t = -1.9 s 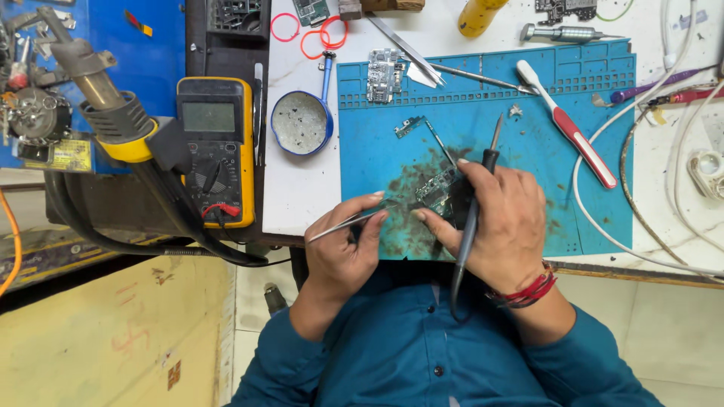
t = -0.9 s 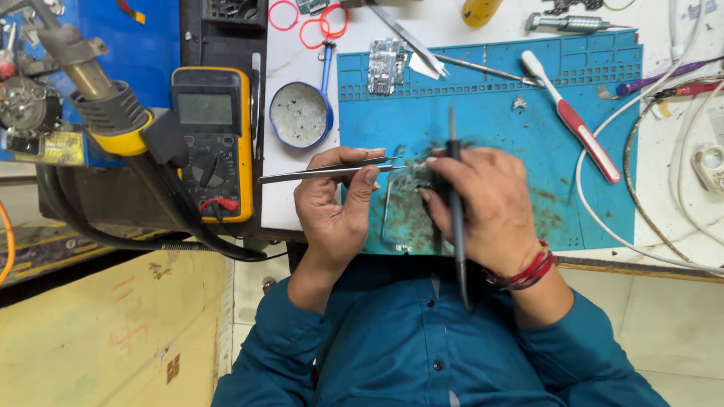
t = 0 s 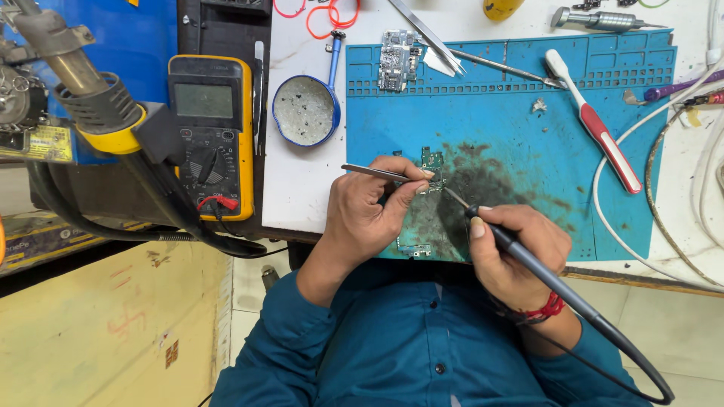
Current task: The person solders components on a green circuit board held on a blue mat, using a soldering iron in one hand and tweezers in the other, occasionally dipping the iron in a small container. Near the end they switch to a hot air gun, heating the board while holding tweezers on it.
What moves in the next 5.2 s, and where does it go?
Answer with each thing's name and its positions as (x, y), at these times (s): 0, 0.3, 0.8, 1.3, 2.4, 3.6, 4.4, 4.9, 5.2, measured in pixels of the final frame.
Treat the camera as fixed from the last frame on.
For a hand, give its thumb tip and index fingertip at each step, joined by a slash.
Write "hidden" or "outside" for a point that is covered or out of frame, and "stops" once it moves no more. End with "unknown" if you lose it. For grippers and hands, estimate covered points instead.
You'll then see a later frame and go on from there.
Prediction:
grey soldering iron: (537, 267) (533, 270) (530, 271) (526, 271) (521, 266) (517, 276) (517, 266) (516, 261) (526, 271)
right hand: (479, 218)/(490, 212) (473, 220)/(484, 212) (468, 220)/(480, 213) (467, 221)/(479, 214) (472, 216)/(486, 207) (463, 223)/(475, 217) (474, 217)/(487, 208) (472, 212)/(482, 203) (469, 217)/(478, 212)

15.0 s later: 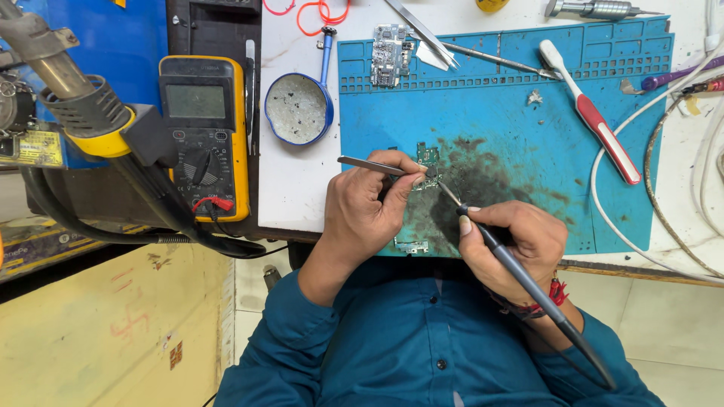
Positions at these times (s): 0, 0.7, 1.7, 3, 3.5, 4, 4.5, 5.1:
grey soldering iron: (512, 267) (512, 266) (511, 267) (530, 265) stops

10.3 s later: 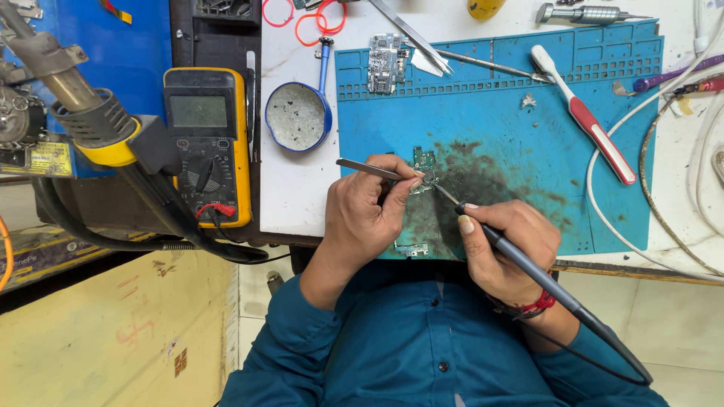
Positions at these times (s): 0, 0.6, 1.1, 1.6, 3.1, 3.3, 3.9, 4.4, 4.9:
grey soldering iron: (528, 267) (526, 268) (527, 266) (527, 266) (528, 267) (532, 265) (515, 258) (502, 258) (502, 259)
metal tweezers: (379, 172) (379, 171) (378, 171) (378, 171) (379, 172) (373, 169) (261, 174) (267, 157) (250, 167)
left hand: (417, 177)/(407, 169) (418, 177)/(407, 170) (417, 177)/(407, 169) (417, 176)/(407, 168) (418, 177)/(408, 171) (413, 176)/(406, 169) (294, 147)/(282, 136) (298, 137)/(288, 124) (293, 141)/(288, 132)

